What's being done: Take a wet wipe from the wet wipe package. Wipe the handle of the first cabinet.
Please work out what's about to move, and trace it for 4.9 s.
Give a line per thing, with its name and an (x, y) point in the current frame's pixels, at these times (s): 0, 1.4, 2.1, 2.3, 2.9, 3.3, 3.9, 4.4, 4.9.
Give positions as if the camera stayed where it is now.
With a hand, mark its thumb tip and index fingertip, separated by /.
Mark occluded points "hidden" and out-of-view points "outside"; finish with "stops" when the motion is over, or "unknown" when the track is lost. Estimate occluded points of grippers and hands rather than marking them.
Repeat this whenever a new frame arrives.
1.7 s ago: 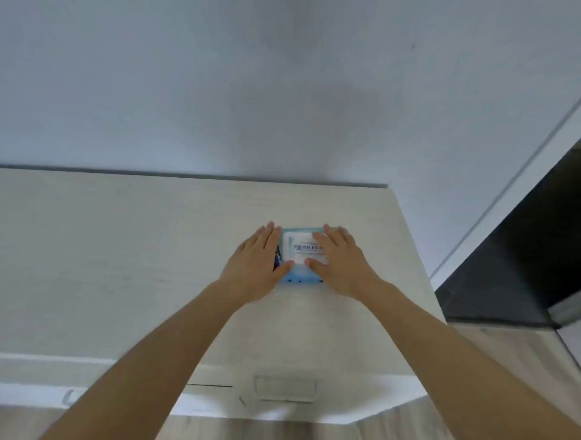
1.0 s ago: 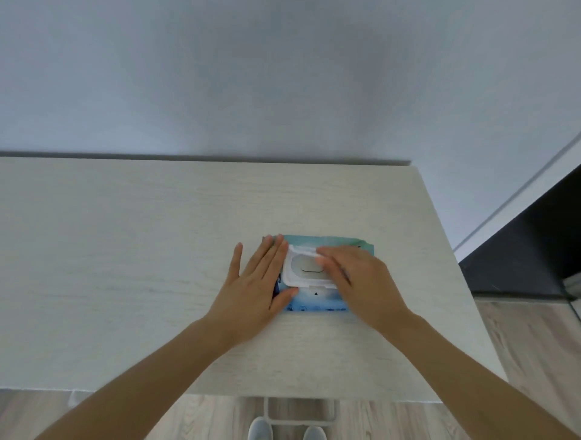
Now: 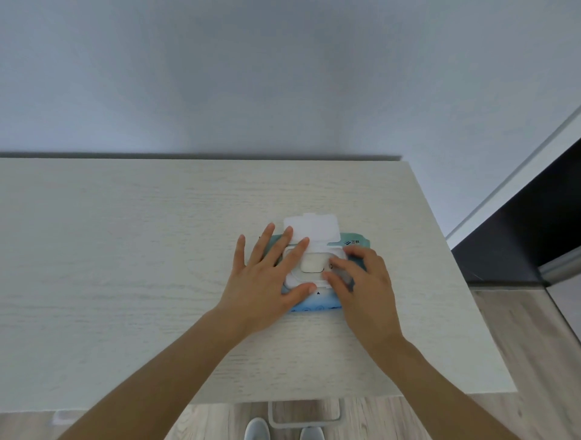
white wet wipe: hidden hidden (310, 256) (312, 259) (342, 240) (360, 242) (352, 255) (390, 263) (318, 334)
left hand: (312, 283)/(302, 233) (292, 260)/(302, 224) (312, 279)/(306, 241) (311, 278)/(305, 239) (310, 280)/(304, 243) (319, 282)/(298, 224) (317, 223)/(293, 187) (317, 295)/(310, 274) (307, 319)/(302, 294)
right hand: (325, 272)/(331, 257) (314, 260)/(314, 250) (308, 246)/(308, 239) (324, 249)/(311, 240) (347, 236)/(341, 236) (370, 236)/(361, 226) (354, 248)/(354, 241) (392, 248)/(396, 247) (318, 310)/(322, 309)

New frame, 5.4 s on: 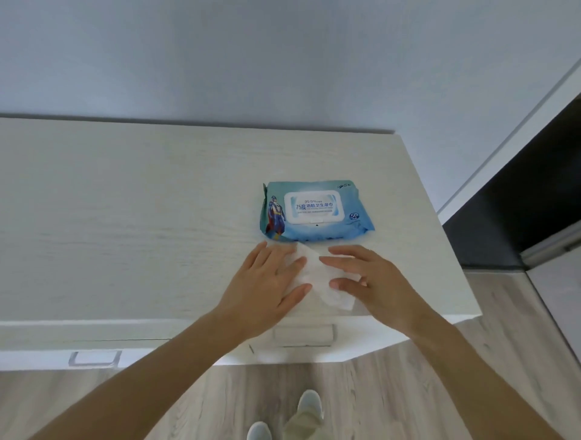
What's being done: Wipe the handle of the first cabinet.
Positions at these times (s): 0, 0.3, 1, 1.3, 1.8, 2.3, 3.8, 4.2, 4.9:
white wet wipe: (320, 277) (313, 276) (318, 295) (317, 294) (321, 284) (303, 295) (341, 341) (338, 344) (336, 350)
left hand: (306, 283)/(296, 263) (316, 290)/(303, 275) (307, 276)/(313, 279) (312, 302)/(309, 280) (306, 281)/(309, 278) (287, 305)/(290, 282) (280, 338)/(259, 313) (300, 323)/(256, 301) (299, 323)/(254, 308)
right hand: (329, 281)/(318, 258) (319, 288)/(316, 276) (327, 283)/(319, 275) (319, 291)/(315, 276) (323, 273)/(327, 265) (310, 290)/(314, 273) (344, 332)/(341, 334) (342, 339)/(341, 340) (335, 346)/(338, 354)

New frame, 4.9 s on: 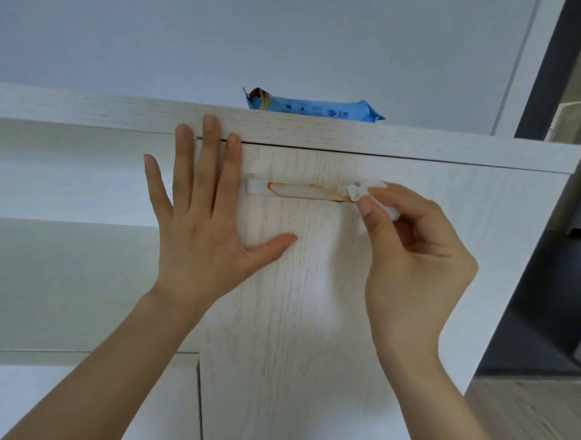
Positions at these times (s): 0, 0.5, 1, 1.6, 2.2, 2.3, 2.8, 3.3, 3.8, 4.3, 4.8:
white wet wipe: (369, 197) (358, 195) (355, 211) (358, 201) (353, 204) (354, 204) (355, 200) (343, 204) (325, 203) (320, 205) (313, 205)
right hand: (366, 197)/(375, 185) (366, 198)/(375, 177) (365, 193)/(378, 174) (369, 191)/(378, 170) (359, 195)/(376, 170) (359, 195)/(371, 172) (354, 188)/(369, 168) (344, 185)/(358, 162) (335, 192)/(341, 163) (330, 193)/(334, 164) (322, 199)/(318, 174)

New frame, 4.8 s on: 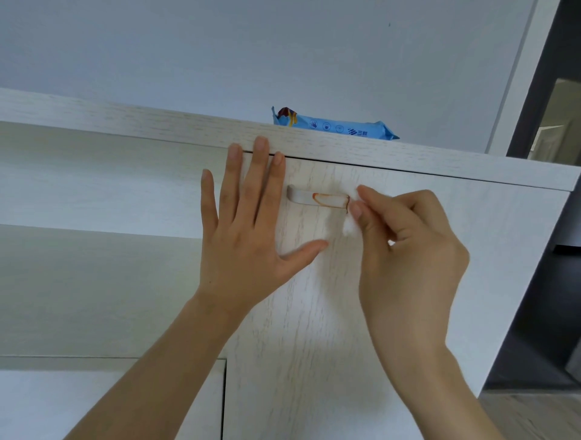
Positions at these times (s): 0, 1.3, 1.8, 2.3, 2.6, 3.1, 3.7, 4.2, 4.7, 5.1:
white wet wipe: (350, 214) (333, 212) (320, 210) (312, 210) (304, 207) (305, 204) (310, 217) (303, 204) (303, 199) (351, 203)
left hand: (324, 225)/(271, 151) (323, 224)/(271, 152) (322, 222)/(269, 153) (322, 220)/(270, 152) (319, 218)/(269, 152) (316, 219)/(260, 151) (316, 221)/(261, 153) (308, 218)/(262, 153) (308, 216)/(262, 154) (317, 226)/(261, 154)
right hand: (358, 209)/(356, 186) (333, 201)/(338, 179) (329, 203)/(335, 178) (320, 201)/(321, 177) (310, 200)/(312, 176) (306, 200)/(311, 171) (329, 199)/(316, 198) (280, 210)/(301, 171) (289, 182)/(300, 175) (346, 193)/(350, 179)

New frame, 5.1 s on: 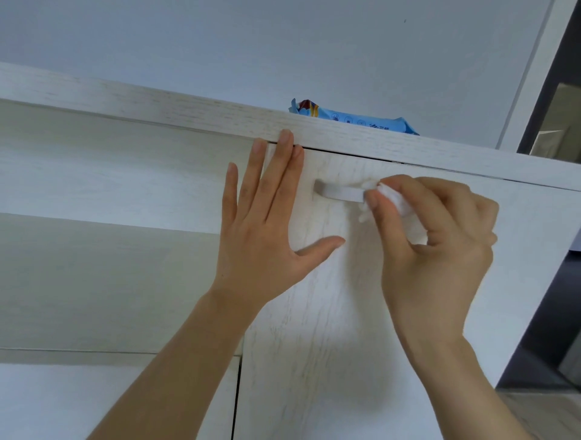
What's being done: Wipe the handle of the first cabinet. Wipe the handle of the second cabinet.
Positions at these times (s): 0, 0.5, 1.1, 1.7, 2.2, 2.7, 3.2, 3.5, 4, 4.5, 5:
white wet wipe: (385, 200) (420, 204) (379, 242) (258, 304) outside outside outside outside outside outside outside
left hand: (341, 223)/(288, 146) (341, 224)/(283, 147) (313, 266)/(295, 209) (193, 318)/(182, 263) outside outside outside outside outside outside outside
right hand: (379, 189)/(384, 174) (447, 187)/(426, 183) (366, 236)/(373, 223) (243, 288)/(259, 287) outside outside outside outside outside outside outside

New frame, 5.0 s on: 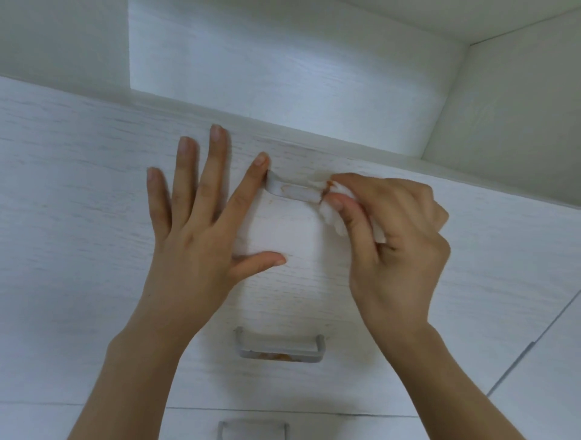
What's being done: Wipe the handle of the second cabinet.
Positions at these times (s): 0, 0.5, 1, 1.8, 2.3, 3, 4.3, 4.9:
white wet wipe: (340, 205) (333, 200) (330, 203) (286, 185) (332, 172) (266, 172) (382, 204) (373, 291)
left hand: (291, 244)/(255, 147) (291, 245)/(254, 147) (290, 245)/(253, 146) (289, 243)/(254, 148) (288, 247)/(233, 139) (289, 242)/(230, 139) (291, 251)/(238, 139) (237, 319)/(211, 248)
right hand: (345, 189)/(337, 175) (340, 192)/(329, 174) (332, 192)/(332, 166) (295, 188)/(292, 169) (341, 156)/(337, 152) (278, 172)/(281, 151) (400, 201)/(374, 201) (374, 287)/(379, 269)

